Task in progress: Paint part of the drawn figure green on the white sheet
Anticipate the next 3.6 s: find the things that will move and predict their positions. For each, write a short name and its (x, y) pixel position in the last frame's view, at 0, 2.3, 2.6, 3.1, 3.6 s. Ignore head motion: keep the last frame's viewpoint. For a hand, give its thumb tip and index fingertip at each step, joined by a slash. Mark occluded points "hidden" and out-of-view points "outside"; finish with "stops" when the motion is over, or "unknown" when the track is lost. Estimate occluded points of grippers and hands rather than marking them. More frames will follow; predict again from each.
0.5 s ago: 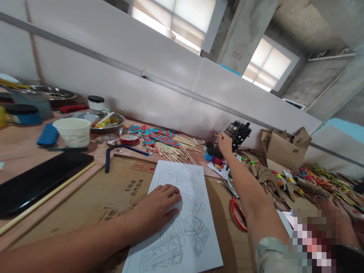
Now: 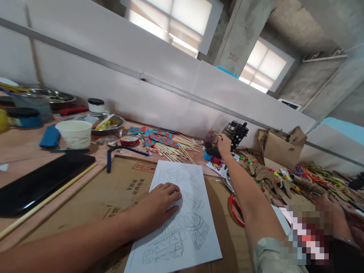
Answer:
yellow paintbrush: (218, 135) (212, 136) (207, 141) (208, 140) hidden
left hand: (176, 206)/(182, 203) (177, 206)/(182, 206) (178, 204)/(180, 208) (171, 178)/(173, 184) (169, 176)/(171, 178)
right hand: (219, 137)/(217, 136) (207, 137)/(210, 138) (201, 146)/(207, 145) (202, 146)/(209, 144) unknown

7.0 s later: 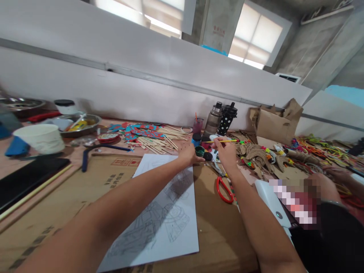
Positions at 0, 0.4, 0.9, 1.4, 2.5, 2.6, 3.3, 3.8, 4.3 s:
yellow paintbrush: (220, 141) (219, 143) (217, 135) (219, 143) (210, 146) (210, 146) (213, 144) (214, 145) (217, 143)
left hand: (203, 161)/(197, 146) (173, 159)/(172, 154) (138, 168)/(146, 164) (142, 171)/(145, 164) (144, 170)/(145, 164) (144, 170)/(146, 165) (144, 170)/(145, 165) (144, 169)/(146, 164) (141, 166)/(144, 163)
right hand: (215, 139)/(213, 141) (212, 141)/(210, 145) (210, 134)/(210, 136) (213, 141)/(211, 145) (205, 147)/(203, 150) (205, 146)/(203, 150) (209, 143)/(208, 146) (208, 144)/(208, 147) (210, 141)/(210, 144)

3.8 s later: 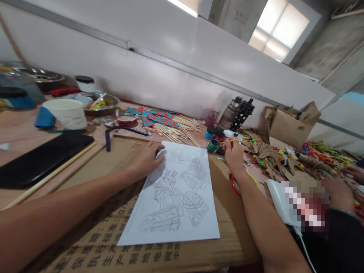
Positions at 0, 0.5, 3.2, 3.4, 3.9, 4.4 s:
yellow paintbrush: (232, 140) (238, 139) (194, 169) (193, 170) (189, 171) (186, 171)
right hand: (227, 139)/(225, 142) (232, 137)/(230, 140) (185, 173)/(183, 176) (183, 174)/(181, 177) (178, 175)/(177, 178) (176, 175)/(174, 179)

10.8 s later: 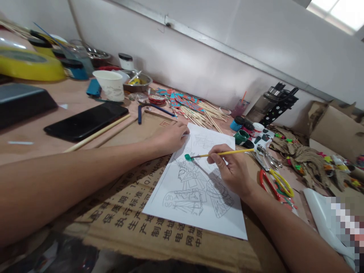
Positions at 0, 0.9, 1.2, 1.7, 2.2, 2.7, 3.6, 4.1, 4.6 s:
yellow paintbrush: (223, 153) (218, 155) (222, 155) (221, 155) (223, 155) (223, 154) (225, 154) (231, 156) (229, 160)

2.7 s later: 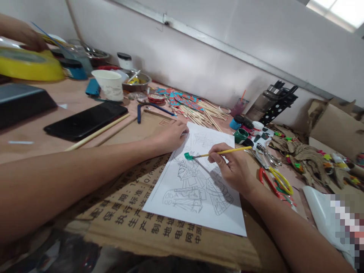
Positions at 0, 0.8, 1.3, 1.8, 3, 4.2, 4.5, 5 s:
yellow paintbrush: (222, 152) (224, 152) (230, 154) (228, 157) stops
right hand: (212, 154)/(210, 160) (214, 154)/(213, 161) (217, 156)/(215, 160) (214, 158)/(212, 164) stops

